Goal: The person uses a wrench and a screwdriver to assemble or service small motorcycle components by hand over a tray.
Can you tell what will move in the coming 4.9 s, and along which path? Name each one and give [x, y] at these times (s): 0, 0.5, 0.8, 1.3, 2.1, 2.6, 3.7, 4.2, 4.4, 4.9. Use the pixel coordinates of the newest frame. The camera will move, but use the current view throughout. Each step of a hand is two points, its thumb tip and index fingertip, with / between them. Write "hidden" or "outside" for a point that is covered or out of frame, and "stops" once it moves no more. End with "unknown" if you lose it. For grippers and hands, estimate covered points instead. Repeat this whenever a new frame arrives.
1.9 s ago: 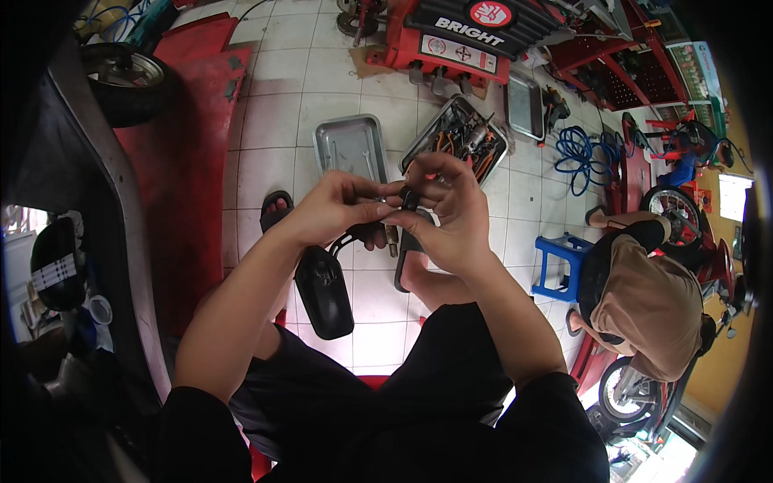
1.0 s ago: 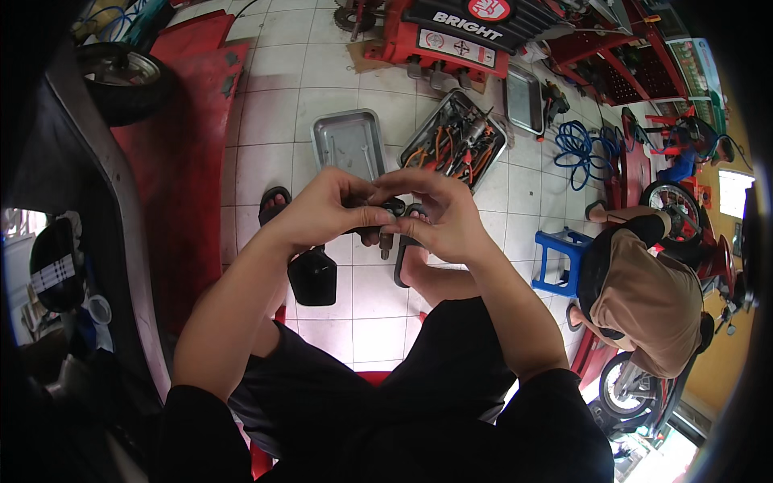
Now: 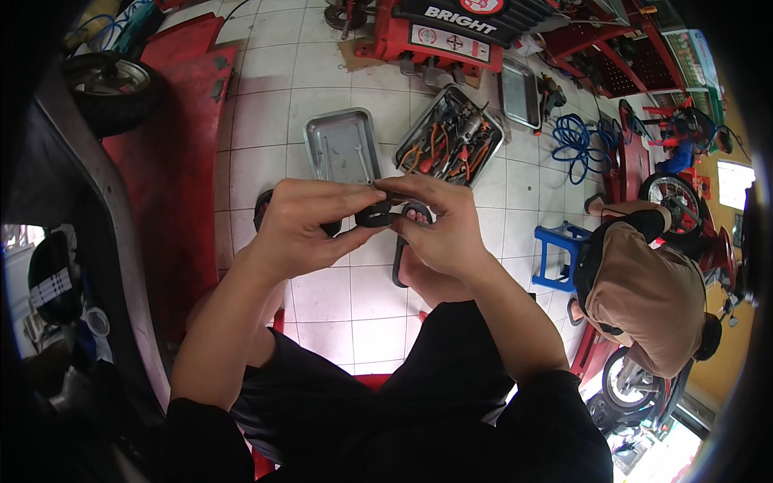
black motorcycle mirror with slotted arm: [358, 215] [356, 218] [356, 218] [354, 220] [308, 237] [265, 207] [305, 233] [320, 168] [326, 174] [334, 181]
metal threaded mirror mount: hidden hidden hidden hidden [344, 188] [249, 130] [348, 174] hidden hidden hidden
small black round cap: [376, 215] [371, 218] [371, 217] [369, 219] [326, 171] [215, 112] [329, 149] [345, 153] [354, 161] [356, 175]
left hand: [372, 229]/[384, 196] [369, 228]/[377, 198] [372, 227]/[379, 198] [367, 228]/[373, 199] [333, 186]/[328, 155] [217, 120]/[225, 106] [335, 167]/[335, 148] [344, 172]/[347, 142] [351, 179]/[352, 144] [359, 193]/[359, 157]
right hand: [388, 224]/[381, 185] [390, 229]/[382, 198] [387, 228]/[381, 198] [385, 228]/[379, 198] [400, 180]/[397, 148] [366, 195]/[373, 194] [371, 165]/[364, 155] [359, 174]/[365, 161] [369, 177]/[380, 163] [368, 196]/[365, 152]

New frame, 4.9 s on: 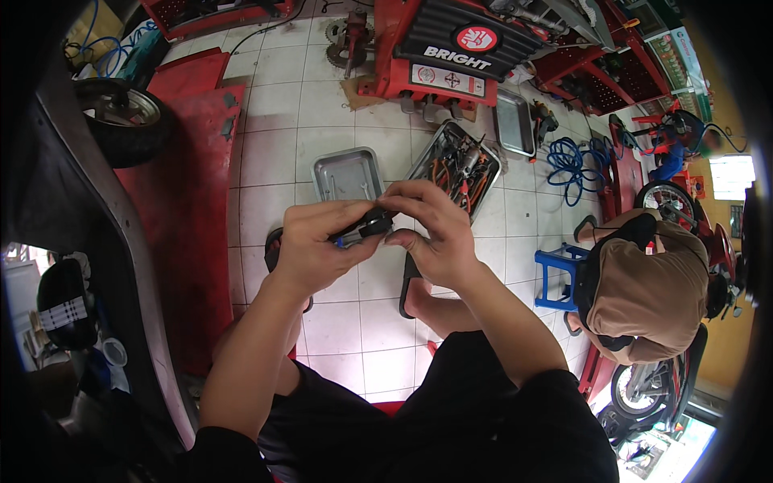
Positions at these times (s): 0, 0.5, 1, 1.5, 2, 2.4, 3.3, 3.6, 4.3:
black motorcycle mirror with slotted arm: [358, 227] [371, 232] [380, 235] [371, 231] [384, 243] [376, 235] [361, 226] [374, 233] [356, 315]
small black round cap: [377, 221] [386, 227] [393, 230] [391, 230] [395, 242] [388, 231] [379, 215] [385, 230] [392, 230]
left hand: [380, 237]/[380, 205] [382, 244]/[386, 207] [390, 247]/[395, 211] [382, 245]/[389, 206] [376, 246]/[390, 218] [371, 239]/[382, 210] [373, 231]/[375, 200] [368, 234]/[381, 205] [393, 252]/[393, 222]
right hand: [388, 240]/[386, 201] [397, 242]/[395, 208] [403, 244]/[404, 211] [399, 246]/[404, 210] [396, 258]/[401, 224] [393, 243]/[407, 216] [392, 230]/[405, 219] [396, 245]/[408, 232] [412, 243]/[414, 238]

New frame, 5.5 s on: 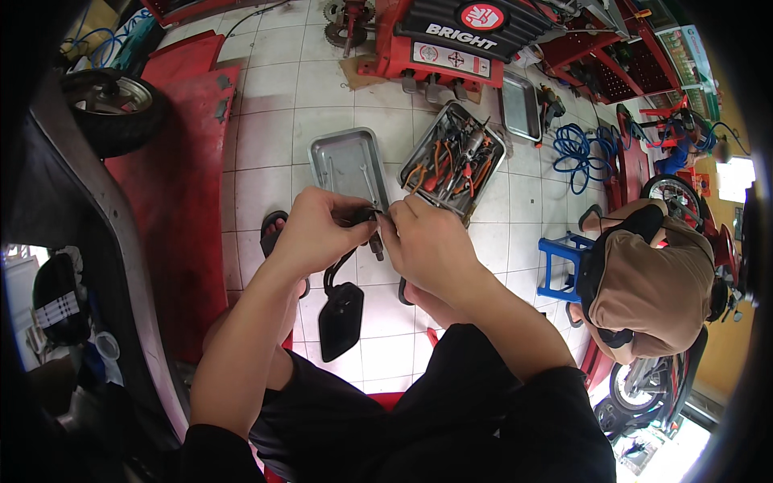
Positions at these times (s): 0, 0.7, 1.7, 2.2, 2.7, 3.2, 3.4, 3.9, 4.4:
black motorcycle mirror with slotted arm: [339, 312] [357, 304] [334, 311] [314, 320] [369, 325] [351, 212] [368, 220] [368, 199] [362, 183]
metal threaded mirror mount: [376, 244] hidden [386, 250] [392, 256] [409, 234] [393, 211] [405, 211] [439, 190] [383, 201]
small black round cap: [365, 215] [371, 211] [376, 217] [402, 208] [431, 198] [415, 203] [421, 208] [461, 180] [398, 194]
small metal hex key: [413, 192] [386, 205] [401, 197] [410, 193] [413, 183] hidden hidden hidden hidden
left hand: [374, 228]/[370, 214] [383, 224]/[381, 204] [386, 234]/[391, 217] [396, 257]/[401, 225] [414, 245]/[420, 218] [376, 214]/[381, 190] [400, 222]/[402, 197] [390, 220]/[393, 183] [341, 179]/[344, 169]
right hand: [384, 222]/[399, 225] [389, 209]/[400, 211] [390, 225]/[408, 218] [413, 238]/[411, 225] [432, 185]/[426, 181] [414, 192]/[398, 187] [418, 202]/[404, 193] [457, 175]/[450, 160] [403, 187]/[398, 183]

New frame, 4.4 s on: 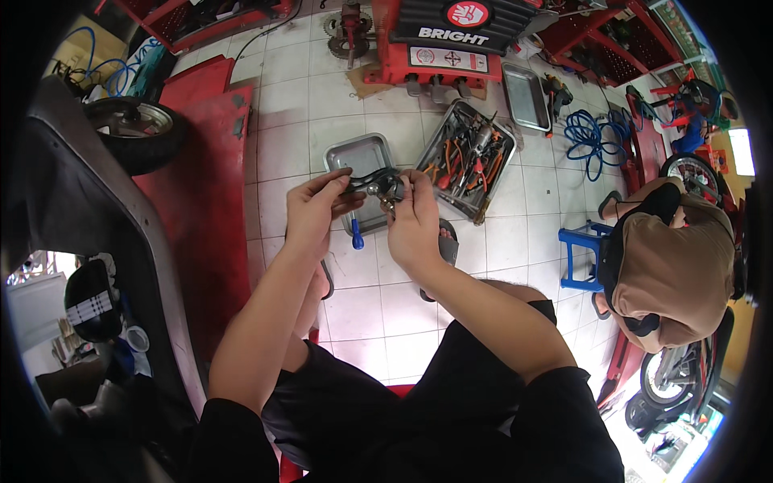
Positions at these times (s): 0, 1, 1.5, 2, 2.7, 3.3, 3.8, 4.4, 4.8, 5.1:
black motorcycle mirror with slotted arm: [365, 182] [438, 173] [464, 162] [473, 141] [457, 154] [452, 157] [448, 178] [421, 220] [428, 233] [425, 238]
metal threaded mirror mount: [385, 197] hidden hidden [428, 234] hidden hidden hidden hidden hidden hidden
small black round cap: [399, 190] hidden hidden [412, 228] [403, 233] [402, 232] [405, 233] [406, 234] [403, 240] [396, 245]
left hand: [345, 180]/[350, 171] [381, 231]/[382, 213] [424, 223]/[415, 200] [410, 246]/[402, 196] [403, 245]/[406, 208] [400, 240]/[403, 209] [408, 248]/[414, 211] [398, 247]/[399, 237] [395, 256]/[393, 234] [406, 264]/[405, 231]
right hand: [402, 182]/[398, 180] [410, 224]/[419, 206] [432, 215]/[443, 198] [420, 237]/[435, 220] [417, 241]/[426, 231] [419, 238]/[427, 227] [416, 231]/[423, 231] [421, 240]/[436, 213] [412, 253]/[421, 235] [421, 254]/[427, 240]

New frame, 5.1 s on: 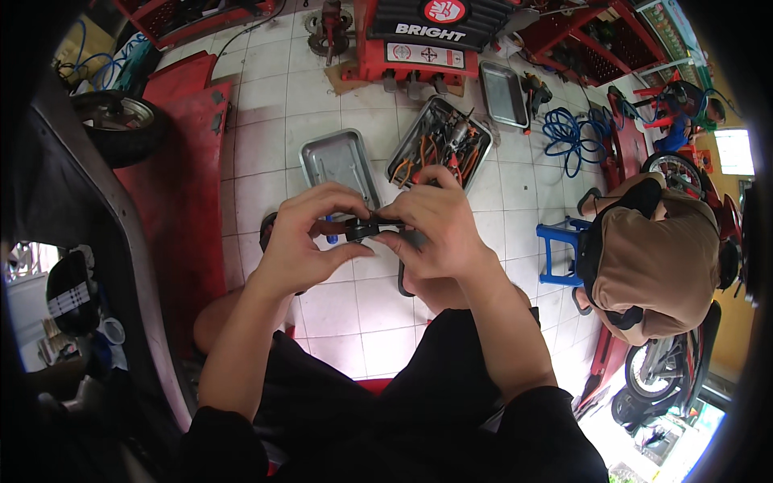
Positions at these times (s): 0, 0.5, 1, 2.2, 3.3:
black motorcycle mirror with slotted arm: [389, 222] [377, 224] [214, 80] [162, 121] [203, 148]
metal threaded mirror mount: hidden hidden [249, 150] [205, 169] [350, 180]
left hand: [370, 249]/[368, 214] [359, 241]/[363, 213] [212, 149]/[225, 139] [188, 176]/[208, 156] [316, 194]/[297, 164]
right hand: [386, 239]/[390, 224] [387, 237]/[383, 216] [392, 208]/[393, 203] [331, 185]/[340, 179] [339, 225]/[350, 209]

